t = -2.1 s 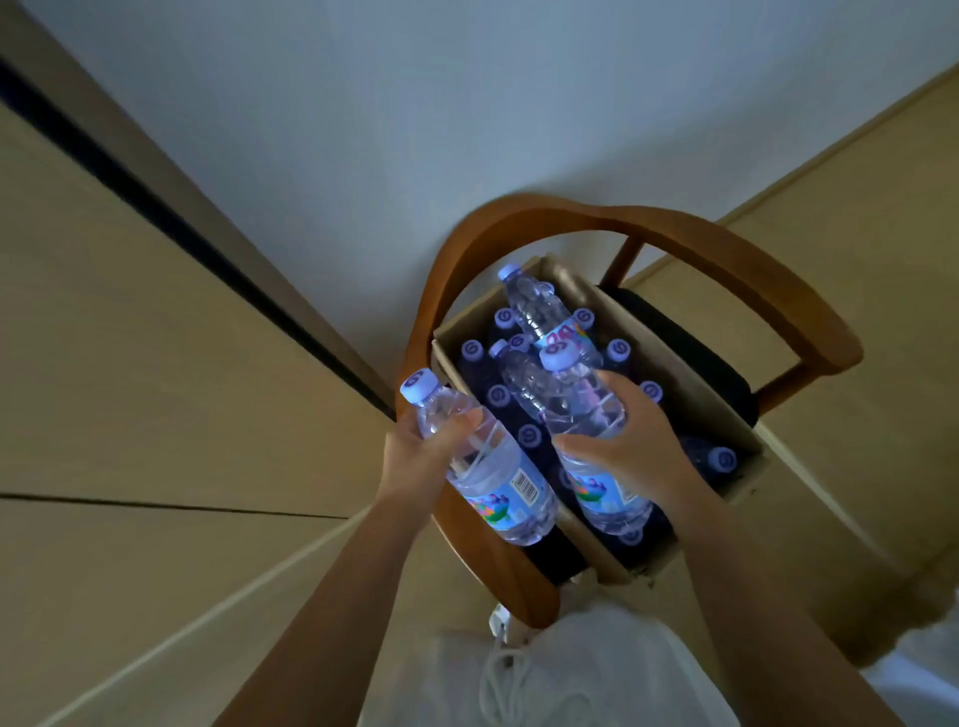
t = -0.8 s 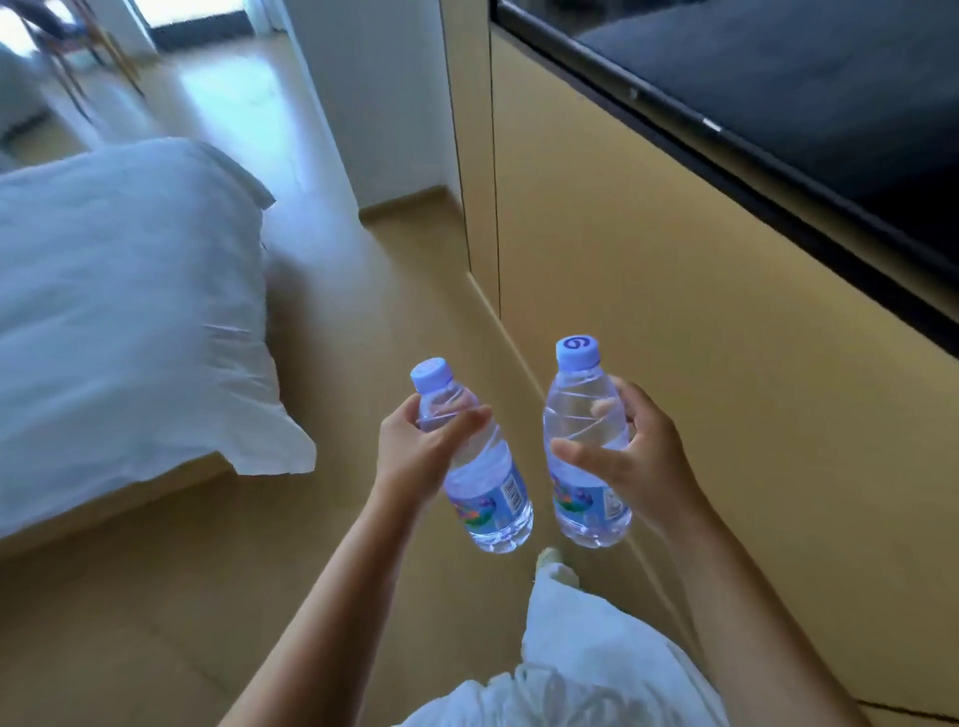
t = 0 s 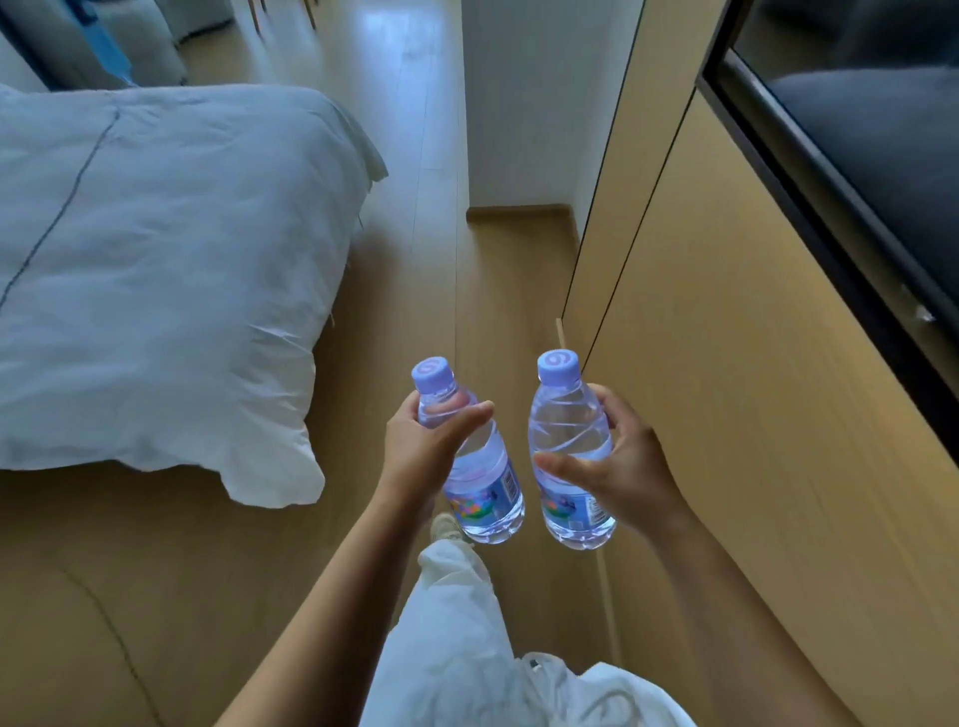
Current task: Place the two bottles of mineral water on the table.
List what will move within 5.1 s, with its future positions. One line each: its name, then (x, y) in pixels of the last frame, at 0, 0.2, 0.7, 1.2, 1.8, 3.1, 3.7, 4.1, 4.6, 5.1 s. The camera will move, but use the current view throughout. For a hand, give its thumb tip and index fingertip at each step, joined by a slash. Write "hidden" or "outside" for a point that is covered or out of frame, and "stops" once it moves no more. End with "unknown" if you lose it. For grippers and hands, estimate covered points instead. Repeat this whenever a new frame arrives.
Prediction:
clear water bottle with purple cap: (470, 454) (450, 328) (413, 191) (437, 76) (402, 33) outside outside outside outside outside
clear water bottle with purple cap: (571, 451) (543, 348) (494, 227) (496, 119) (456, 81) outside outside outside outside outside
left hand: (491, 406)/(469, 401) (468, 289)/(452, 286) (429, 160)/(417, 162) (450, 56)/(437, 59) (409, 12)/(399, 22) outside outside outside outside outside
right hand: (534, 459)/(557, 399) (500, 326)/(522, 281) (454, 184)/(470, 151) (472, 74)/(479, 45) (431, 37)/(436, 19) outside outside outside outside outside

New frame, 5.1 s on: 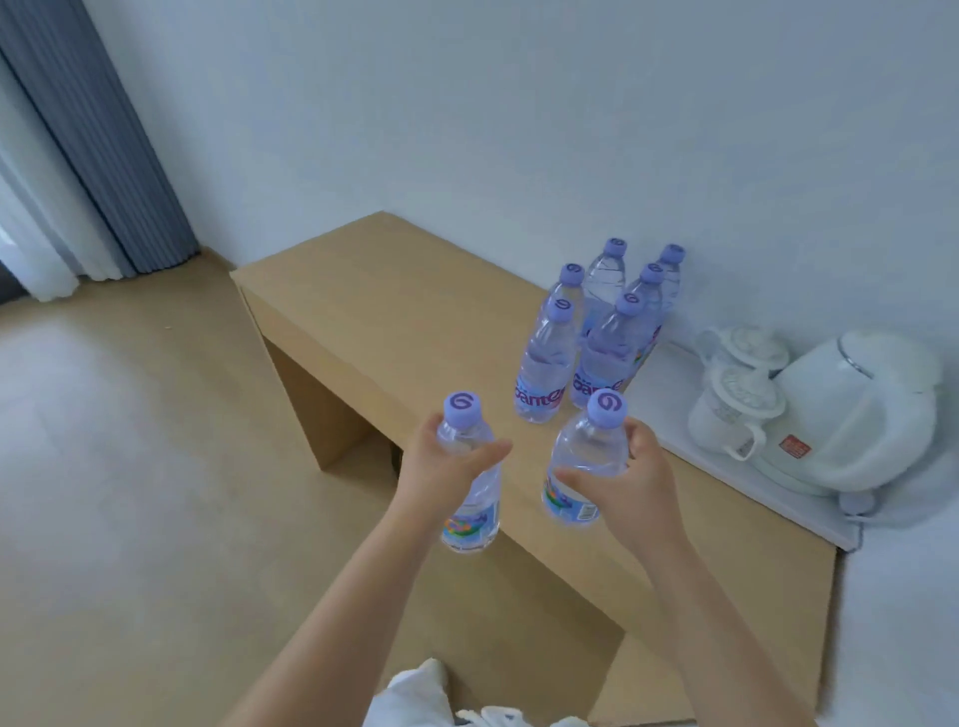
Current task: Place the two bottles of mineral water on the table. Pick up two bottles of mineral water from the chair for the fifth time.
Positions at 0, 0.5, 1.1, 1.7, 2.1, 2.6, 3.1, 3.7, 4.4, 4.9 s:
clear water bottle with purple cap: (468, 474) (519, 401) (517, 399) hidden hidden hidden hidden hidden hidden hidden
clear water bottle with purple cap: (586, 459) (605, 455) (588, 457) (588, 457) hidden hidden hidden hidden hidden hidden
left hand: (507, 440)/(479, 425) (553, 394)/(535, 364) (559, 462)/(487, 411) outside unknown
right hand: (556, 469)/(591, 423) (566, 435)/(611, 404) (618, 507)/(682, 486) outside unknown

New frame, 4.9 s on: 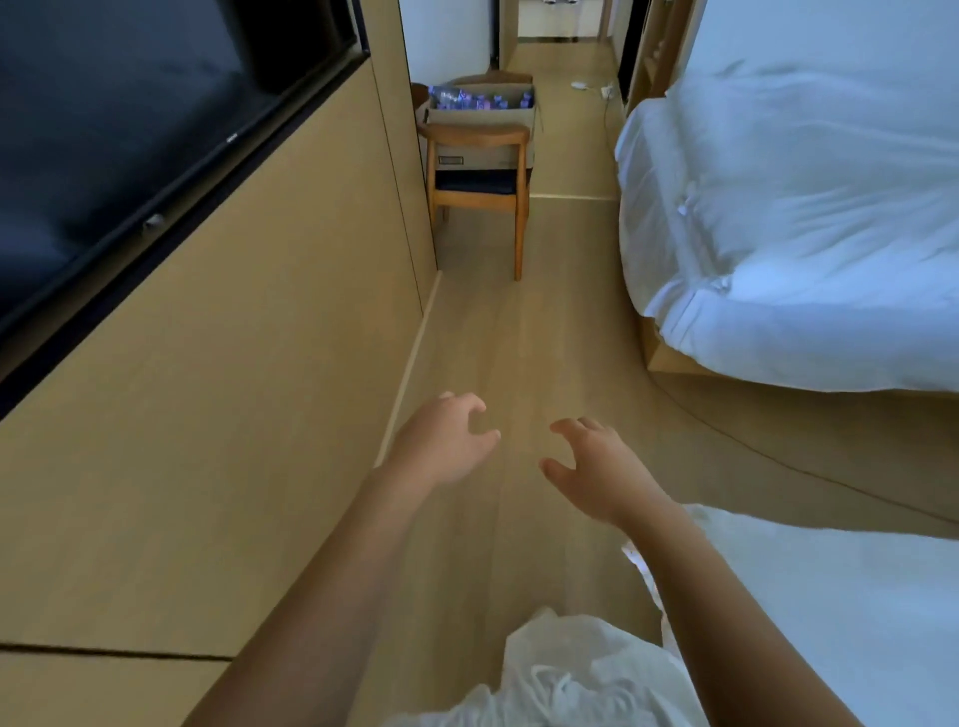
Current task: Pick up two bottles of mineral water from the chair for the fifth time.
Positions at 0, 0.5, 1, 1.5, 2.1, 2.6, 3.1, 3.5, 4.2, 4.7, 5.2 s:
clear water bottle with purple cap: hidden (473, 107) (473, 107) (473, 107) (473, 107) (473, 107) (471, 111) (473, 113) (501, 54) (510, 47) (528, 52)
clear water bottle with purple cap: (453, 99) (453, 99) (453, 99) (453, 99) (453, 99) (453, 99) (453, 99) (453, 99) (460, 101) (461, 113) (485, 73)
left hand: (496, 428)/(481, 402) (516, 263)/(506, 258) (481, 148)/(476, 150) (473, 106)/(468, 109) (477, 69)/(471, 72) (462, 68)/(457, 73) (455, 79)/(449, 86) (456, 76)/(451, 83) (464, 84)/(453, 104) (458, 94)/(443, 115) (496, 69)/(481, 62)
right hand: (539, 454)/(549, 413) (542, 285)/(551, 250) (503, 168)/(510, 153) (498, 123)/(503, 118) (503, 83)/(504, 83) (474, 82)/(476, 81) (469, 113)/(469, 104) (472, 115)/(469, 105) (492, 59)/(504, 47) (498, 47)/(513, 42) (514, 47)/(531, 49)

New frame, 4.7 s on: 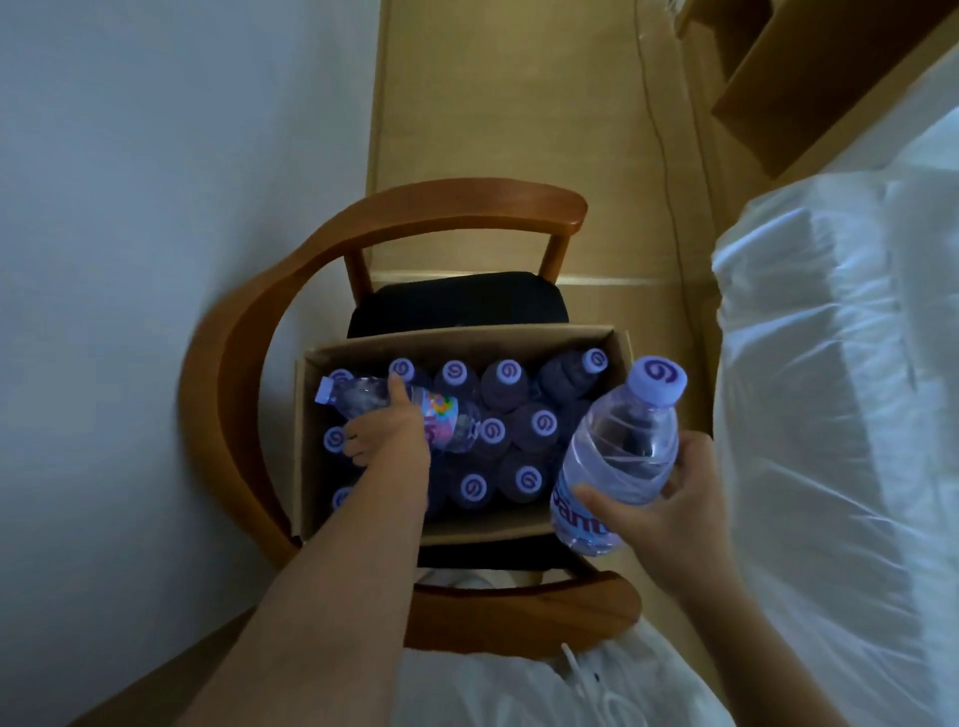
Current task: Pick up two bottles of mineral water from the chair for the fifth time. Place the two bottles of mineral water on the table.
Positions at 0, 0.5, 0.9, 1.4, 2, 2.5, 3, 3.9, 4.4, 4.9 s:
clear water bottle with purple cap: (616, 457) (729, 593) outside outside hidden hidden hidden hidden hidden hidden
clear water bottle with purple cap: (405, 411) (494, 463) outside outside hidden hidden hidden hidden hidden hidden
left hand: (388, 374)/(352, 431) (540, 474)/(477, 420) outside outside unknown
right hand: (573, 500)/(635, 448) (677, 613)/(739, 555) outside unknown

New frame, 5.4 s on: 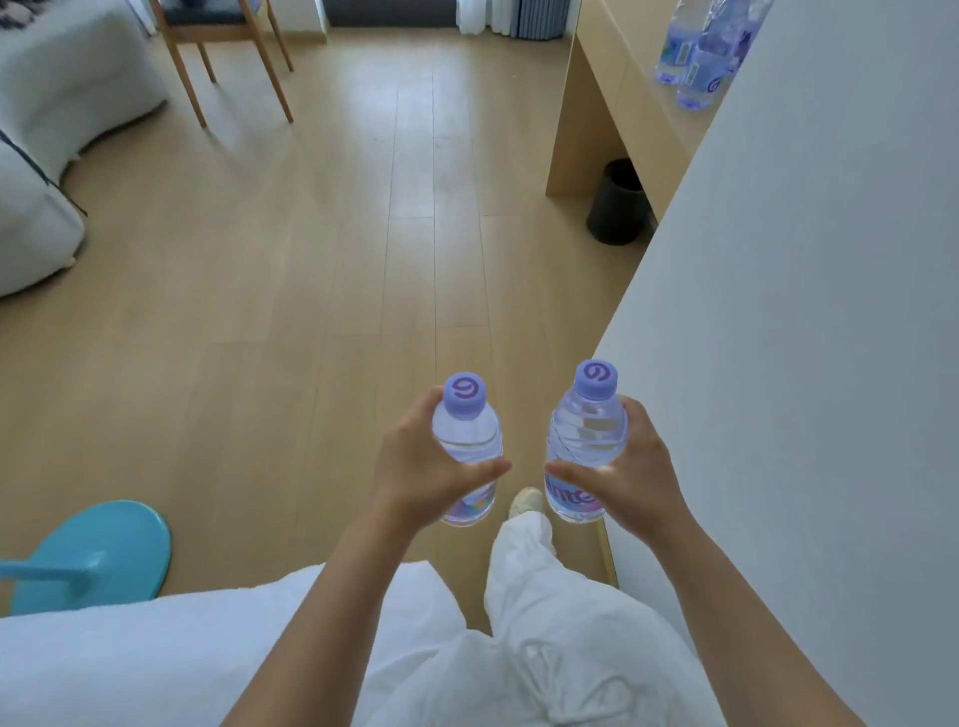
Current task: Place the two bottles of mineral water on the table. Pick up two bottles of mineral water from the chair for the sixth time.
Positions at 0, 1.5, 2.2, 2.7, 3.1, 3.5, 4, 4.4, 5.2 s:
clear water bottle with purple cap: (584, 442) (618, 0) outside outside (731, 4) outside outside hidden hidden
clear water bottle with purple cap: (466, 450) outside outside outside outside outside outside hidden hidden
left hand: (507, 464)/(472, 399) outside outside outside outside outside outside (583, 37)/(600, 51) (601, 253)/(620, 282)
right hand: (547, 466)/(581, 410) (596, 8)/outside outside outside outside/(733, 14) outside outside (544, 54)/(549, 69) (543, 242)/(539, 274)

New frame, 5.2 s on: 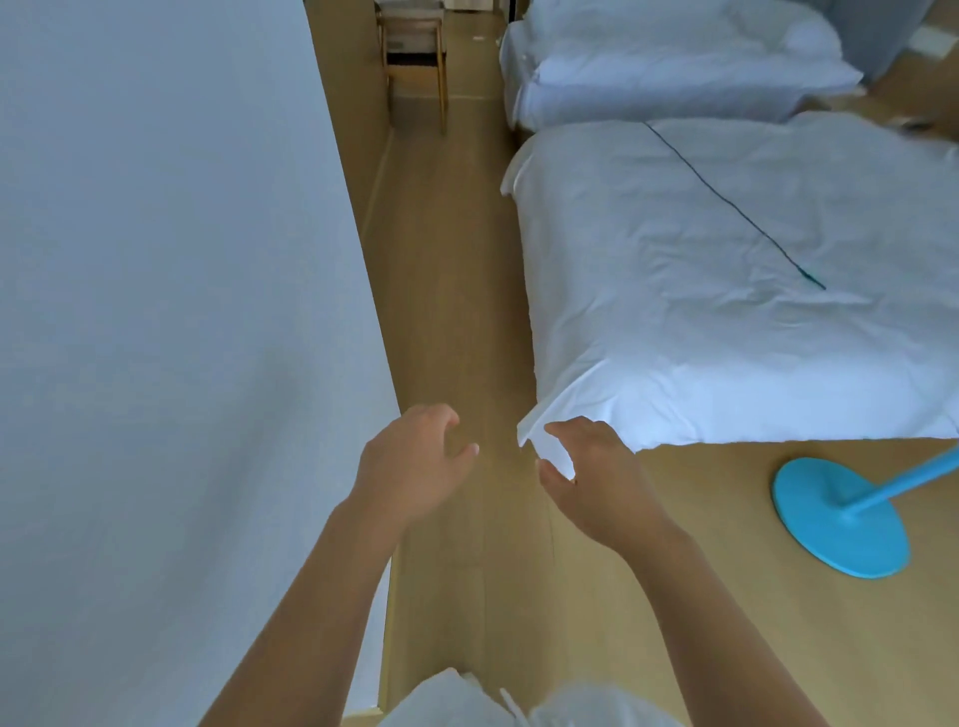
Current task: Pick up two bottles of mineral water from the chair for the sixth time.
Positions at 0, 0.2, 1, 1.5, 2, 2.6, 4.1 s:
left hand: (473, 436)/(455, 416) (465, 369)/(449, 356) (476, 170)/(464, 171) (441, 103)/(432, 106) (453, 65)/(445, 69) (458, 39)/(451, 42) outside
right hand: (539, 451)/(543, 418) (526, 378)/(530, 355) (510, 177)/(510, 169) (471, 112)/(476, 113) (475, 71)/(477, 69) (476, 39)/(477, 37) outside

